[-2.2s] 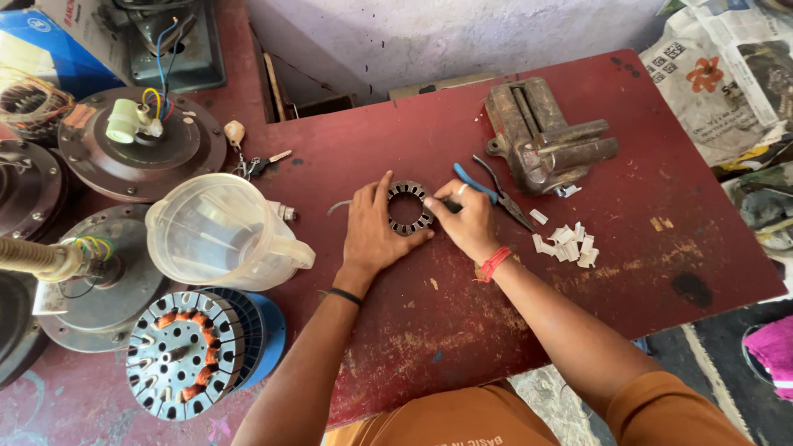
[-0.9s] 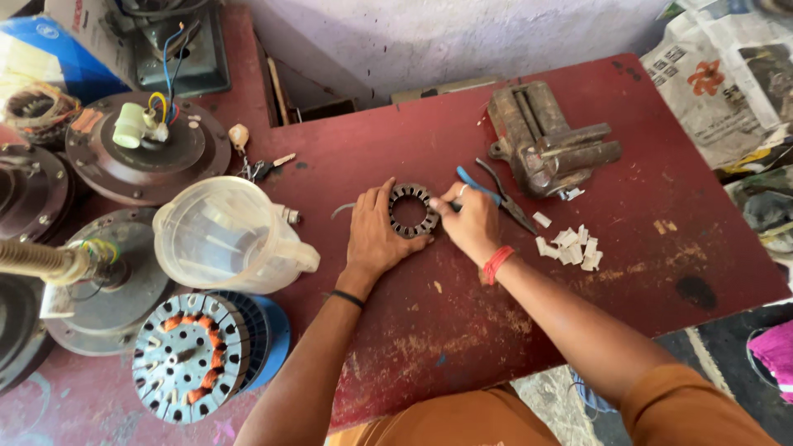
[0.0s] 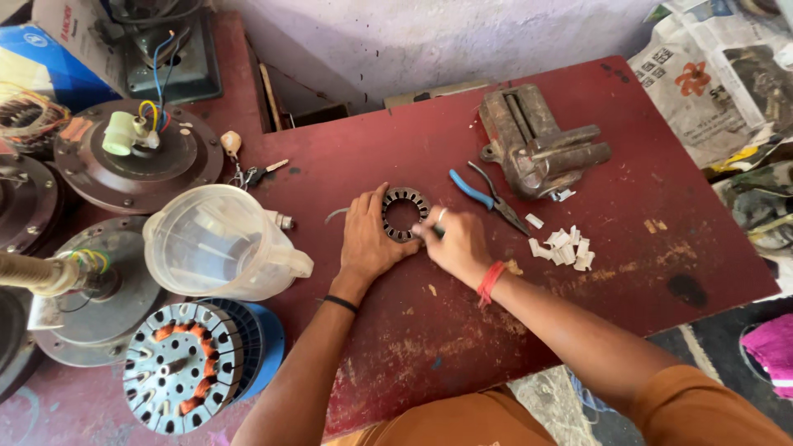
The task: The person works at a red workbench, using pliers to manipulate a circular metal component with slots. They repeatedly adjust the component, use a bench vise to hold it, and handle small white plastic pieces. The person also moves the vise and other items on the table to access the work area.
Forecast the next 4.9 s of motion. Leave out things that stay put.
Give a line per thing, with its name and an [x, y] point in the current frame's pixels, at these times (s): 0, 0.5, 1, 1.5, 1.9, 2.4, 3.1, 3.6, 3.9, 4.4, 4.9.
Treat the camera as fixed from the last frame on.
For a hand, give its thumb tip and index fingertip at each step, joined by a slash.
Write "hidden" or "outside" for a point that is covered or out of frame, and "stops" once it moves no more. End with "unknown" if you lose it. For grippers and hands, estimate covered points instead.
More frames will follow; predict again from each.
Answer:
small dark green blade tool: [435, 230] [432, 232] [435, 231] [436, 232] [460, 203] [441, 223] [440, 226] [434, 225] [439, 225] [438, 223] [445, 203]
right hand: [419, 219]/[429, 222] [416, 219]/[427, 223] [418, 223]/[429, 226] [418, 225]/[430, 230] [436, 201]/[444, 205] [423, 217]/[434, 219] [418, 219]/[433, 223] [417, 212]/[428, 215] [416, 212]/[431, 216] [421, 208]/[434, 214] [429, 204]/[441, 212]

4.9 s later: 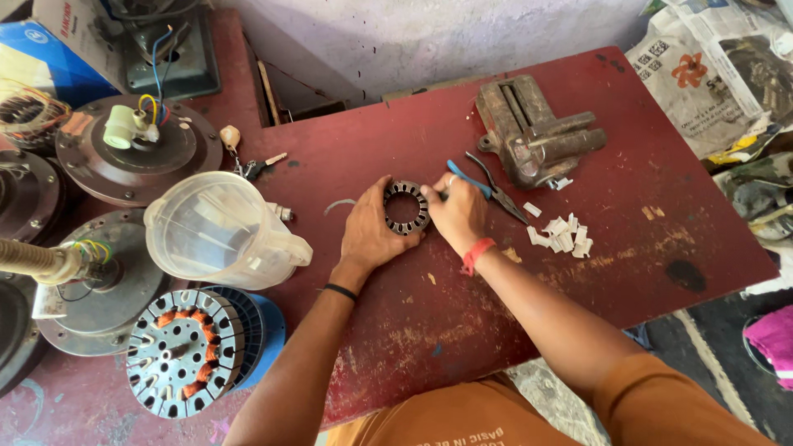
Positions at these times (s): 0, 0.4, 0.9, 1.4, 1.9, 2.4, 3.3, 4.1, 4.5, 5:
slotted metal stator ring: [404, 207] [401, 205] [404, 210] [402, 205] [403, 201] [393, 193] [407, 183] [386, 204] [380, 206] [379, 214]
small dark green blade tool: [441, 196] [436, 199] [437, 217] [434, 196] [439, 229] [443, 235] [438, 254] stops
metal bench vise: [533, 130] [533, 130] [533, 130] [533, 130] [533, 130] [533, 130] [565, 139] [470, 142] stops
blue-handled pliers: [491, 191] [491, 191] [491, 191] [491, 191] [491, 191] [491, 191] [491, 191] [491, 191] [421, 211] [423, 229]
left hand: [419, 235]/[384, 177] [416, 234]/[383, 175] [417, 233]/[385, 174] [416, 233]/[382, 176] [414, 226]/[382, 168] [398, 220]/[391, 183] [394, 190]/[385, 167] [372, 205]/[375, 178] [371, 207]/[371, 186] [436, 213]/[438, 192]
right hand: [425, 196]/[437, 204] [422, 197]/[434, 205] [417, 193]/[429, 199] [419, 197]/[431, 204] [421, 217]/[432, 223] [435, 217]/[439, 227] [600, 143]/[598, 139] [503, 145]/[502, 139] [446, 231]/[442, 224] [442, 249]/[447, 230]

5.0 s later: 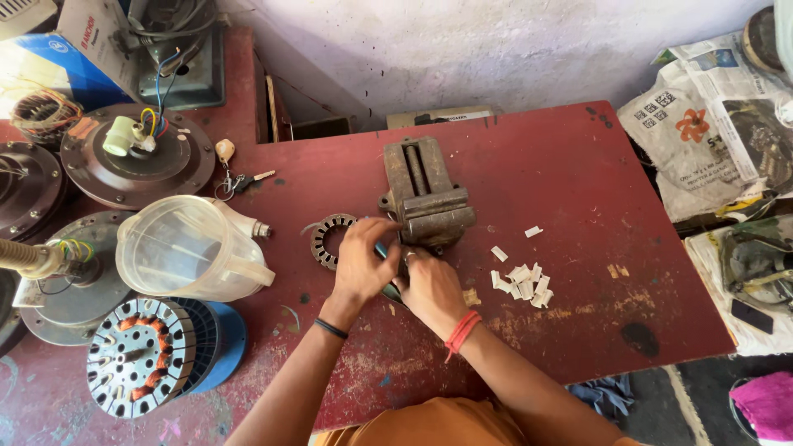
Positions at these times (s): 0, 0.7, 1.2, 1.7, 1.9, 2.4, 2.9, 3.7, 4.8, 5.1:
blue-handled pliers: [387, 256] [482, 267] [468, 233] [440, 237] [416, 249] [419, 253] [488, 231] [395, 258] [405, 286] [405, 286]
left hand: [392, 246]/[397, 226] [337, 226]/[336, 210] [325, 229]/[323, 218] [337, 236]/[332, 219] [337, 235]/[331, 219] [407, 251]/[409, 232] [390, 224]/[388, 213] [332, 247]/[340, 233] [349, 239]/[345, 234] [334, 243]/[333, 231]
right hand: [400, 278]/[409, 260] [467, 279]/[471, 270] [446, 237]/[449, 234] [435, 243]/[437, 236] [426, 250]/[425, 242] [415, 273]/[412, 269] [483, 238]/[479, 229] [401, 263]/[407, 254] [434, 251]/[435, 256] [431, 244]/[443, 243]

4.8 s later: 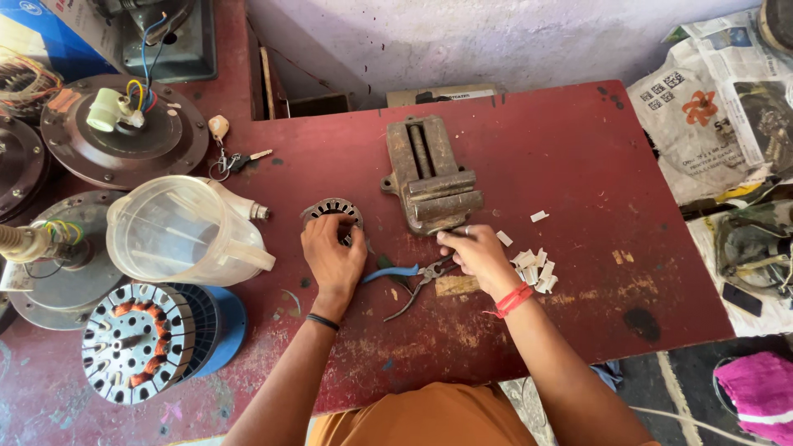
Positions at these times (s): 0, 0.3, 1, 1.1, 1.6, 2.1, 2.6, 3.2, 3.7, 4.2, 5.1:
slotted metal stator ring: [335, 223] [336, 220] [337, 219] [336, 221] [337, 220] [337, 224] [340, 221] [339, 220] [337, 220] [337, 220] [397, 175]
metal bench vise: [430, 175] [432, 172] [433, 172] [432, 173] [433, 173] [435, 176] [437, 172] [436, 172] [435, 172] [435, 173] [445, 181]
left hand: [356, 226]/[351, 220] [341, 230]/[339, 217] [338, 228]/[337, 217] [340, 229]/[338, 219] [344, 226]/[342, 219] [353, 230]/[351, 224] [357, 225]/[355, 221] [354, 225]/[354, 222] [355, 226]/[353, 222] [358, 225]/[353, 222] [384, 154]/[391, 156]

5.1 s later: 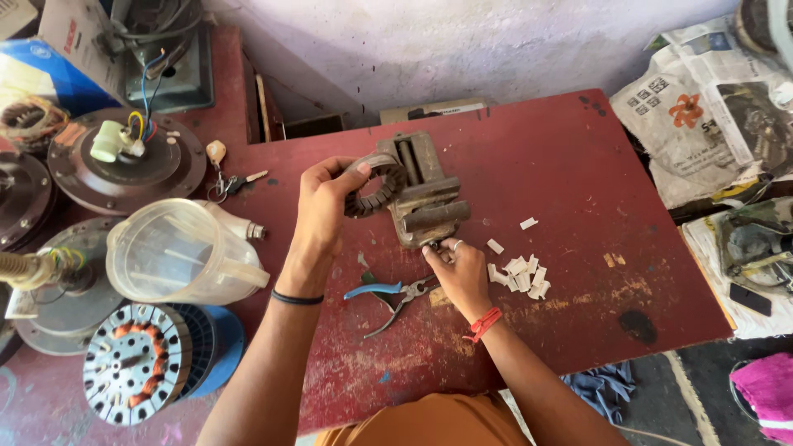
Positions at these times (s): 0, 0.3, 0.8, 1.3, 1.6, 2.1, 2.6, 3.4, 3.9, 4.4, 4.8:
slotted metal stator ring: [373, 186] [422, 178] [428, 178] [428, 179] [432, 179] stops
left hand: [362, 167]/[370, 168] [418, 156]/[421, 160] [424, 158]/[426, 161] [428, 160]/[428, 162] [443, 164]/[432, 157] [452, 163]/[439, 158] stops

